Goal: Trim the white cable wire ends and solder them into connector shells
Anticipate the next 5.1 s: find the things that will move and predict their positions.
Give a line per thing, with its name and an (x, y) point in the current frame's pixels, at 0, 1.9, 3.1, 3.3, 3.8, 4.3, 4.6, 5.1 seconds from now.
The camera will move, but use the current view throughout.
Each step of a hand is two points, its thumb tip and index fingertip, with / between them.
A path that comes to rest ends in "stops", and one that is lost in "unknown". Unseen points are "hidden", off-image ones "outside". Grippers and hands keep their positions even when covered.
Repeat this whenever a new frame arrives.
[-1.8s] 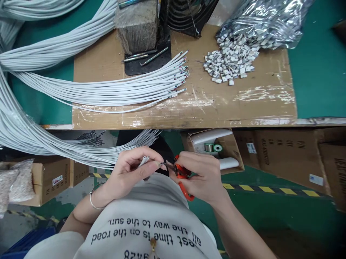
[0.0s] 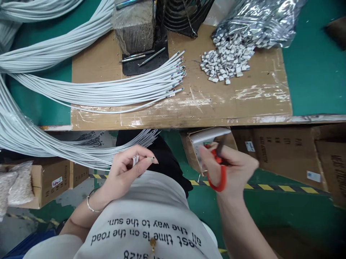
orange-handled scissors: hidden (291, 177) (176, 169) (176, 170) (176, 170) (238, 155) (208, 155) (196, 160)
small bunch of white cables: (139, 160) (140, 157) (147, 154) (146, 154) (147, 154) (138, 160) (141, 153) (141, 150)
left hand: (154, 159)/(157, 167) (153, 159)/(156, 168) (162, 153)/(158, 157) (161, 154)/(157, 157) (162, 154)/(157, 157) (158, 157)/(157, 161) (157, 150)/(156, 159) (155, 147)/(156, 160)

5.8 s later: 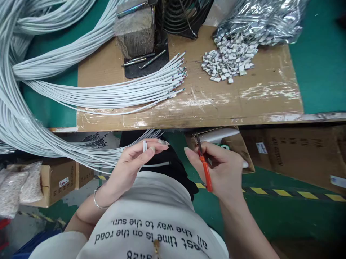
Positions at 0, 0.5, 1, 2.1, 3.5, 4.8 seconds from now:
orange-handled scissors: (204, 162) (197, 168) (190, 166) hidden (191, 170) (193, 166)
small bunch of white cables: (147, 147) (152, 151) (153, 155) (150, 156) (152, 157) (153, 155)
left hand: (157, 147)/(164, 150) (159, 148)/(161, 155) (164, 157)/(159, 166) (162, 155)/(164, 166) (165, 156)/(167, 164) (163, 156)/(164, 168)
right hand: (185, 148)/(202, 165) (179, 154)/(201, 170) (164, 160)/(165, 156) unknown

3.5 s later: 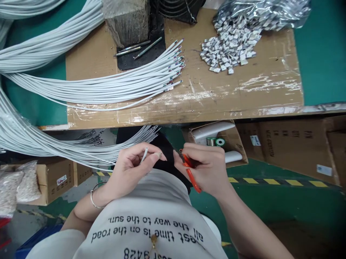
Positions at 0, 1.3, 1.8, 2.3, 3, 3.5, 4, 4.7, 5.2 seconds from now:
orange-handled scissors: (188, 166) (190, 162) (199, 157) (181, 165) (179, 167) (178, 168) (177, 173) (176, 171) (175, 166)
small bunch of white cables: (148, 154) (148, 152) (144, 143) (152, 152) (155, 155) (157, 153) (156, 158) stops
left hand: (161, 153)/(164, 161) (159, 153)/(161, 166) (149, 145)/(163, 137) (158, 148)/(160, 154) (164, 152)/(164, 156) (163, 152)/(163, 157) (164, 156)/(161, 164) (160, 153)/(161, 161) (163, 158)/(161, 166)
right hand: (174, 155)/(200, 169) (166, 150)/(182, 163) (178, 145)/(186, 158) (167, 158)/(185, 166) (168, 159)/(184, 168) (173, 160)/(188, 169) (173, 162)/(188, 173) (173, 161)/(186, 173) (172, 158)/(176, 169)

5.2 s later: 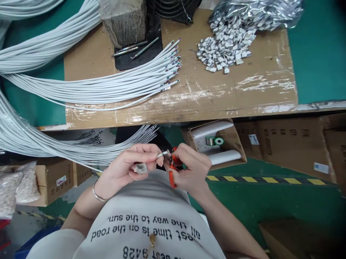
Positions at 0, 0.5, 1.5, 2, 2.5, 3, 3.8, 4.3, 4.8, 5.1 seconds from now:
orange-handled scissors: (173, 165) (252, 155) (194, 154) (188, 157) (191, 155) (190, 156) (190, 154) (191, 154) (186, 149) (194, 156)
small bunch of white cables: (155, 157) (133, 168) (152, 151) (151, 153) (152, 154) (153, 155) (154, 154) (155, 155) (155, 157) (155, 153)
left hand: (161, 157)/(159, 165) (150, 155)/(148, 166) (158, 150)/(153, 158) (156, 153)/(157, 158) (157, 155)/(160, 159) (159, 152)/(160, 164) (159, 150)/(159, 167) (161, 156)/(161, 163) (160, 155)/(160, 162) (157, 152)/(156, 159)
right hand: (170, 158)/(174, 168) (216, 135)/(213, 132) (169, 145)/(163, 147) (162, 152)/(158, 150) (162, 151)/(161, 154) (162, 151)/(162, 156) (163, 150)/(165, 158) (165, 146)/(169, 157) (162, 147)/(167, 159) (164, 150)/(165, 158)

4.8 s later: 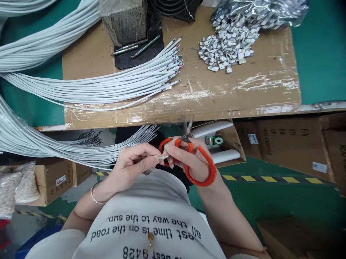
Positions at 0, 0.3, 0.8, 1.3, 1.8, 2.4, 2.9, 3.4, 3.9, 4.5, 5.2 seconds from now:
orange-handled scissors: (188, 150) (197, 157) (194, 157) (194, 157) (191, 155) (176, 164) (173, 165) (186, 151) (186, 150) (191, 154) (186, 156)
small bunch of white cables: (156, 158) (156, 154) (155, 154) (155, 154) (155, 152) (152, 148) (154, 149) (153, 149) (154, 150) stops
left hand: (161, 156)/(161, 163) (158, 153)/(156, 160) (158, 156)/(157, 162) (155, 157)/(160, 158) (153, 154)/(161, 156) (157, 149)/(157, 157) (160, 151)/(158, 157) (154, 149)/(157, 156) (158, 151)/(155, 161) (158, 151)/(159, 164) (165, 151)/(155, 164)
right hand: (163, 148)/(168, 160) (165, 151)/(166, 159) (165, 151)/(164, 158) (164, 152)/(164, 157) (163, 152)/(162, 152) (160, 154)/(170, 164) (159, 157)/(171, 169) (163, 146)/(161, 150) (158, 149)/(160, 153) (164, 149)/(165, 157) (163, 149)/(172, 164)

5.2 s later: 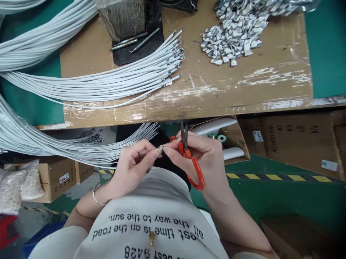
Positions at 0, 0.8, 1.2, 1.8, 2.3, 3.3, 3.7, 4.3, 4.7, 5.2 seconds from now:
orange-handled scissors: (187, 155) (189, 148) (191, 149) (188, 154) (192, 148) (195, 153) (197, 152) (174, 149) (197, 153) (198, 159)
small bunch of white cables: (156, 150) (154, 146) (155, 147) (156, 149) (158, 150) (157, 151) (159, 151) (164, 166) (160, 150) (159, 154)
left hand: (165, 149)/(155, 162) (156, 143)/(153, 151) (157, 147)/(155, 156) (159, 149)/(155, 159) (162, 151)/(161, 158) (160, 146)/(160, 160) (162, 148)/(161, 161) (174, 164)/(168, 174) (165, 147)/(162, 159) (162, 151)/(161, 163)
right hand: (163, 147)/(173, 162) (164, 142)/(160, 144) (164, 145)/(164, 151) (166, 146)/(170, 158) (167, 146)/(170, 155) (165, 152)/(165, 150) (164, 151)/(165, 154) (154, 142)/(158, 149) (170, 145)/(166, 146) (167, 153)/(164, 155)

